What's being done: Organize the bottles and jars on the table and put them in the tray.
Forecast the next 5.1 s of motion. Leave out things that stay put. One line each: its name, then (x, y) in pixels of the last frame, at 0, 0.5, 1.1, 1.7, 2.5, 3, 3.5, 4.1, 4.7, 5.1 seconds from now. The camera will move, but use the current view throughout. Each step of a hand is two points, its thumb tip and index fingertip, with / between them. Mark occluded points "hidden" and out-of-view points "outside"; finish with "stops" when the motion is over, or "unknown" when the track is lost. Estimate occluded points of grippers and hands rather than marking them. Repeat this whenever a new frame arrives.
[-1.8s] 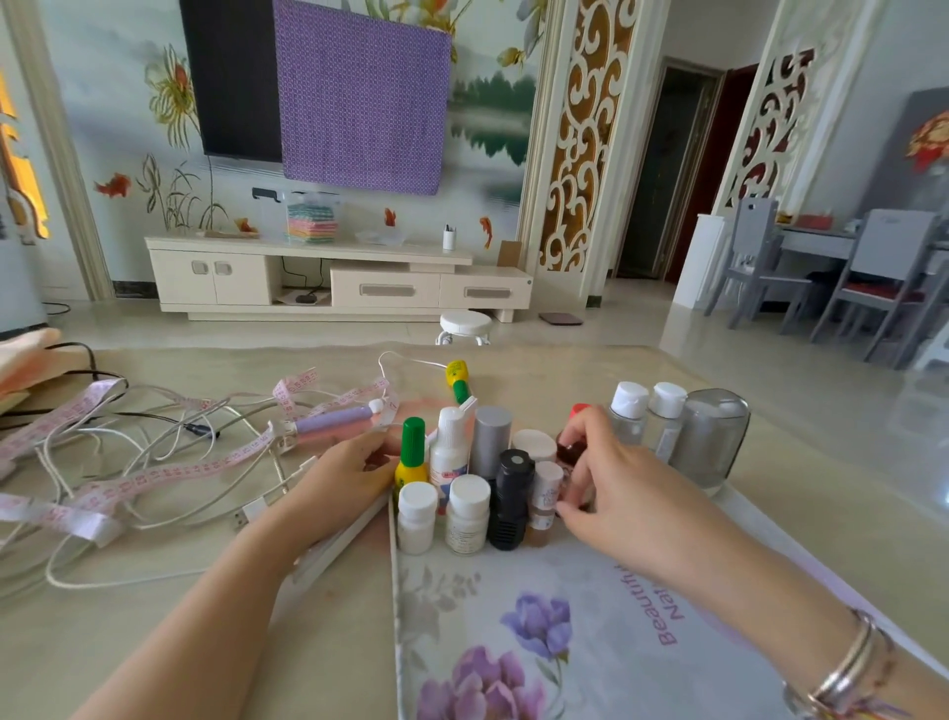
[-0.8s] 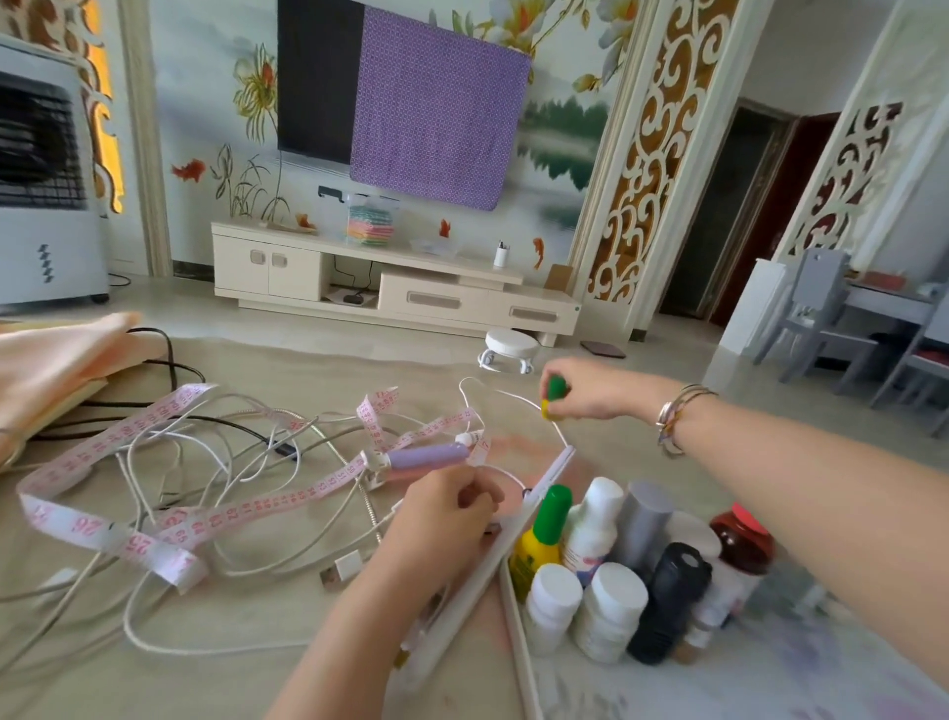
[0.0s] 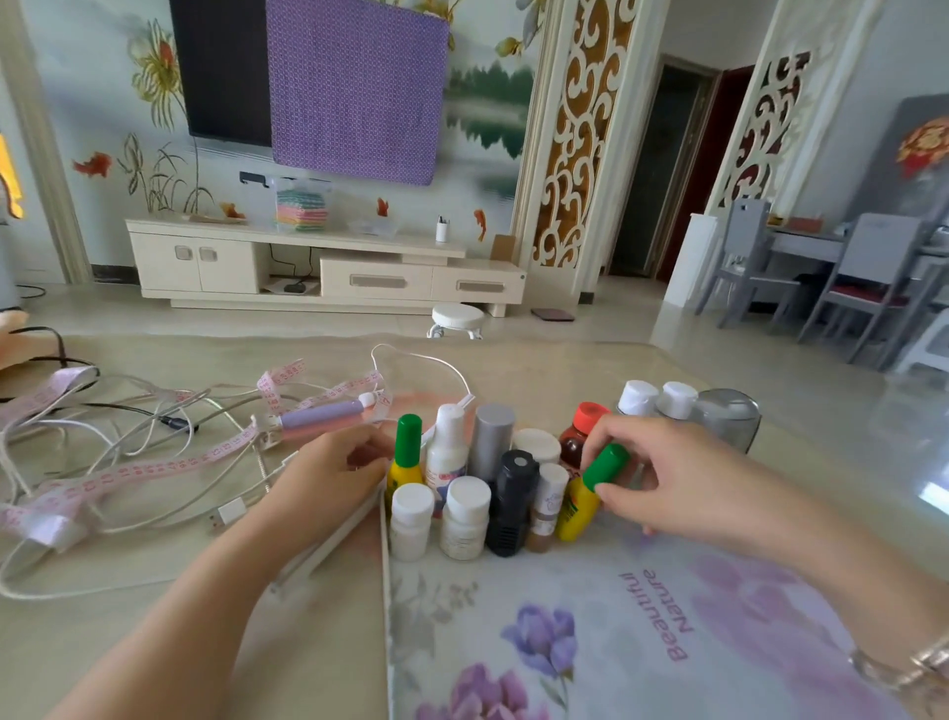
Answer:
small grey and gold box: hidden hidden hidden (527, 402) (658, 489) (624, 507) stops
purple-handled tool with white clip end: (314, 416) (314, 416) (314, 416) (314, 416) (314, 416) (314, 416) (314, 416) (303, 416) (326, 348) (611, 390)
left hand: (384, 463)/(409, 458) (387, 460)/(412, 457) (377, 472)/(402, 473) (391, 458)/(406, 456) (392, 475)/(411, 482) (389, 476)/(408, 481) (362, 456)/(396, 461) (202, 420)/(231, 402) (206, 418)/(235, 401) (340, 445)/(364, 445)
right hand: (592, 486)/(582, 471) (594, 484)/(564, 435) (527, 424)/(537, 411) (499, 410)/(508, 388) (631, 501)/(667, 476) (615, 501)/(636, 464) (618, 440)/(611, 436) (326, 405)/(316, 388) (340, 342)/(342, 337) (606, 413)/(593, 385)

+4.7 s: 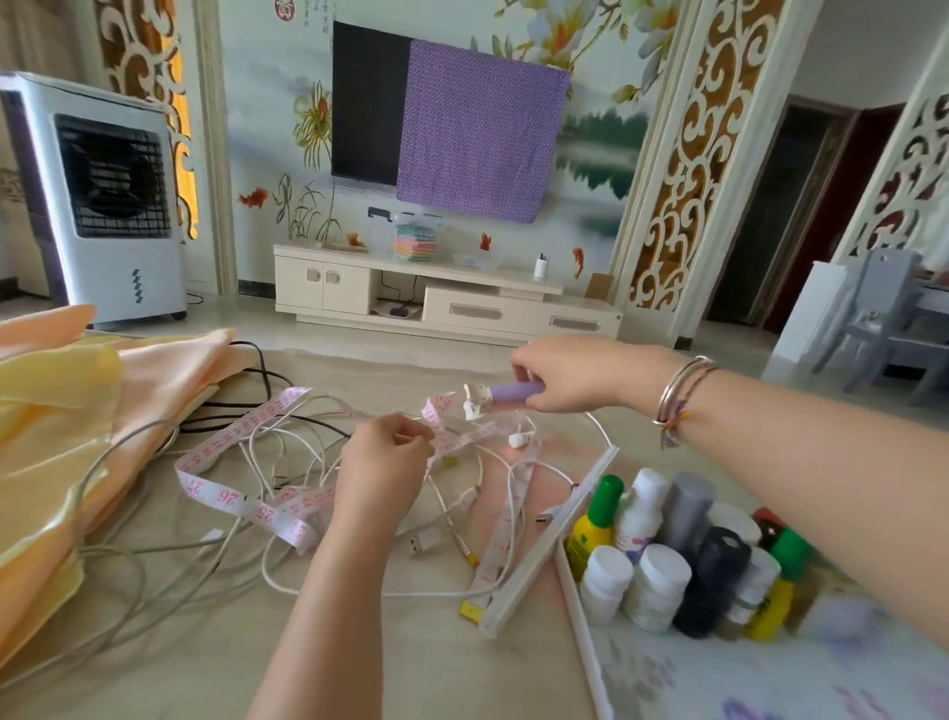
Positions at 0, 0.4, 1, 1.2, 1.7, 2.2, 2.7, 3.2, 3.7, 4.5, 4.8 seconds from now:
purple-handled tool with white clip end: (510, 393) (876, 489) (936, 629) (925, 635) stops
small white tube: (517, 441) (517, 441) (517, 441) (517, 441) (517, 441) (517, 441) (514, 438) (542, 369) (881, 537) (808, 616) (817, 631)
left hand: (412, 448)/(438, 436) (522, 490)/(550, 494) (541, 507)/(569, 522) (540, 507)/(567, 522) (536, 505)/(562, 520) (472, 471)/(503, 471) (439, 465)/(466, 464) (466, 472)/(491, 472) (508, 493)/(536, 503) stops
right hand: (527, 389)/(525, 384) (866, 513)/(850, 480) outside/(937, 601) outside/(946, 612) outside (623, 407)/(594, 425) (513, 436)/(501, 426) (536, 361)/(543, 349) (875, 549)/(886, 529) (795, 600)/(830, 600) (805, 594)/(842, 596)

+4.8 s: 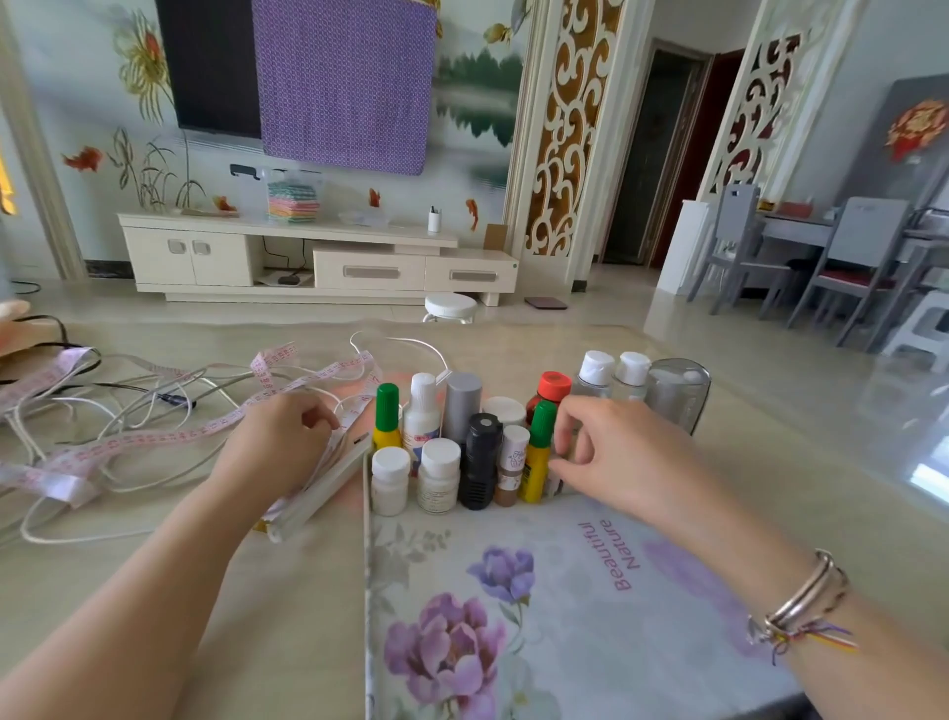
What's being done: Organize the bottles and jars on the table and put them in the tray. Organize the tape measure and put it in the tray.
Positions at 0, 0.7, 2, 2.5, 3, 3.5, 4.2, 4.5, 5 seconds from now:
pink measuring tape: (133, 436) (128, 399) (64, 289) (68, 308) (154, 372) (155, 362) (205, 354) (195, 372) (214, 377)
left hand: (313, 423)/(338, 428) (35, 465)/(67, 477) (37, 420)/outside (61, 401)/(82, 411) (7, 392)/outside outside/(89, 360) outside/(2, 426) outside (31, 374)/(126, 440)
right hand: (548, 455)/(568, 449) (278, 498)/(275, 503) outside outside (103, 327)/(130, 373) (109, 347)/(43, 358) (230, 314)/(219, 354) (131, 372)/(176, 391) (200, 370)/(193, 405)

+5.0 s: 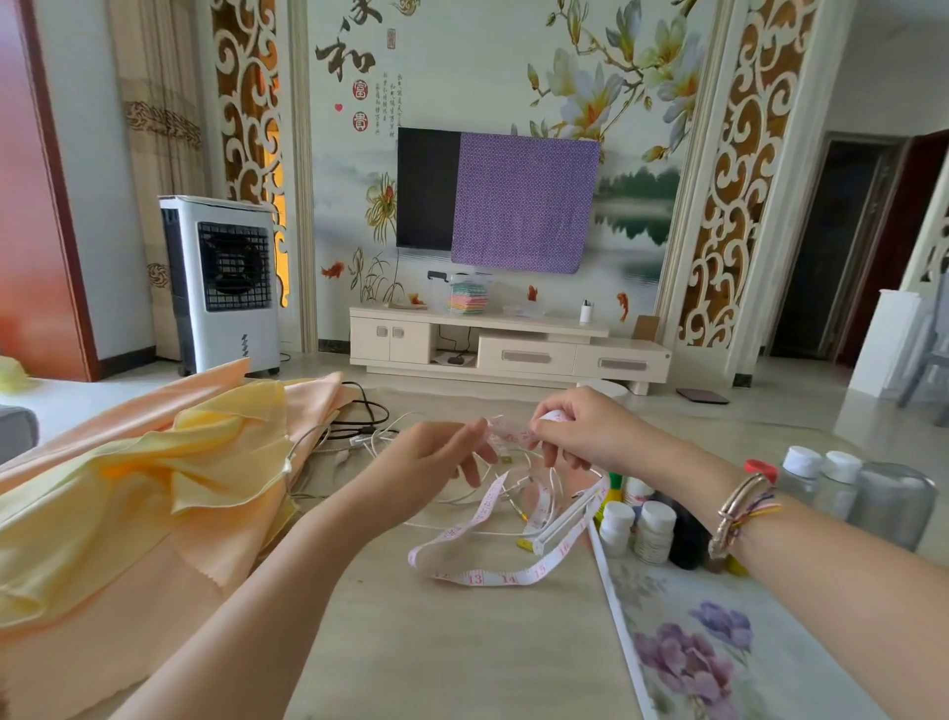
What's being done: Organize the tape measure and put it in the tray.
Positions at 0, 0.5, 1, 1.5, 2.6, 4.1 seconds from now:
pink measuring tape: (512, 432) (506, 443) (524, 389) (533, 294) (483, 389) (438, 405)
left hand: (489, 419)/(500, 461) (486, 442)/(493, 453) (462, 451)/(447, 457) (512, 322)/(543, 325) (479, 396)/(502, 403) (420, 390)/(412, 415)
right hand: (531, 426)/(526, 446) (526, 435)/(528, 454) (549, 349)/(549, 361) (543, 216)/(524, 218) (473, 331)/(486, 331) (470, 400)/(487, 429)

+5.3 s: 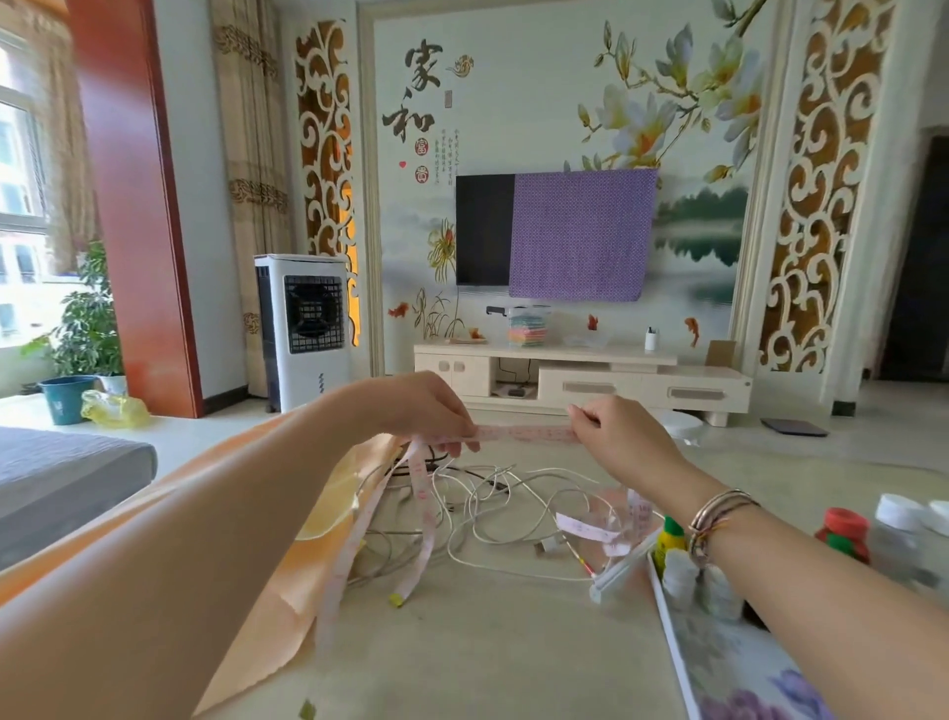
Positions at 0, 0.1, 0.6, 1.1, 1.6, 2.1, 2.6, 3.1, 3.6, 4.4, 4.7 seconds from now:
pink measuring tape: (519, 434) (519, 450) (514, 435) (551, 420) (558, 425) (551, 399) (519, 289) (548, 337) (536, 337) (541, 324) (561, 364)
left hand: (480, 427)/(483, 446) (482, 444)/(487, 460) (519, 433)/(517, 439) (487, 425)/(477, 438) (529, 428)/(546, 414) (531, 387)/(530, 414) (485, 338)/(486, 348) (568, 316)/(572, 354) (554, 354)/(569, 380) (520, 359)/(523, 357) (515, 345)/(526, 323)
right hand: (572, 403)/(585, 445) (572, 415)/(595, 452) (511, 392)/(525, 449) (549, 370)/(598, 404) (532, 361)/(587, 393) (541, 337)/(561, 406) (546, 297)/(565, 301) (538, 243)/(547, 264) (564, 282)/(582, 282) (619, 294)/(611, 287) (634, 447)/(627, 434)

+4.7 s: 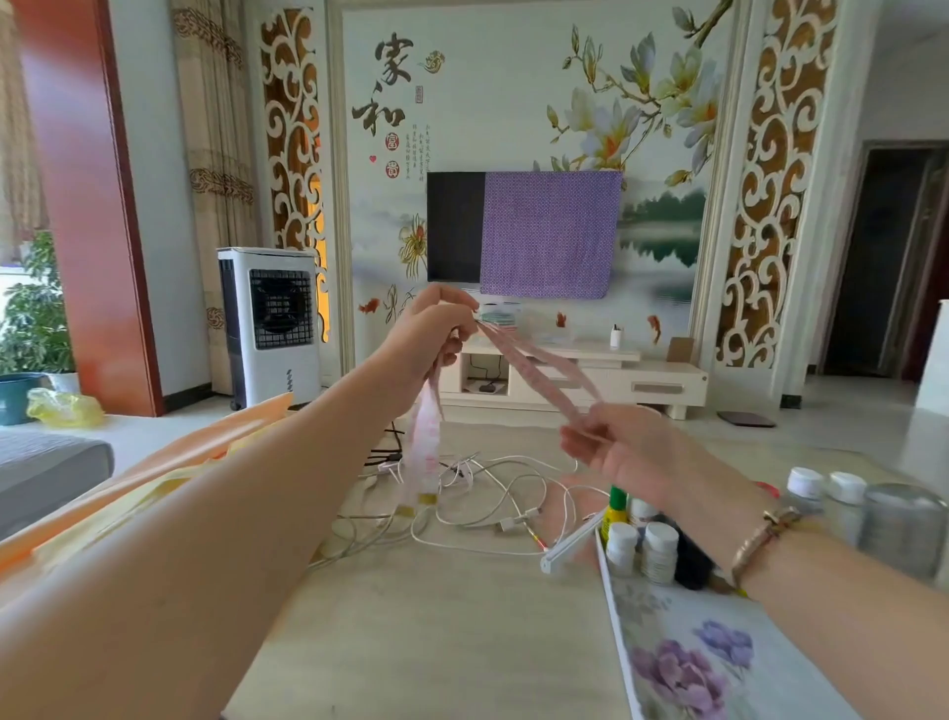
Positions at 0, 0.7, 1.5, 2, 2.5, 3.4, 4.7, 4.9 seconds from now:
pink measuring tape: (512, 353) (545, 402) (662, 442) (820, 477) (787, 494) (916, 518) outside outside
left hand: (469, 336)/(479, 316) (515, 346)/(550, 347) (597, 392)/(600, 376) (795, 486)/(775, 484) (785, 527)/(757, 512) (858, 514)/(877, 507) (897, 572)/(899, 556) (913, 585)/(907, 561)
right hand: (576, 428)/(571, 416) (582, 498)/(571, 461) (644, 431)/(653, 470) (851, 407)/(779, 425) (808, 432)/(766, 467) (940, 524)/(930, 508) outside outside

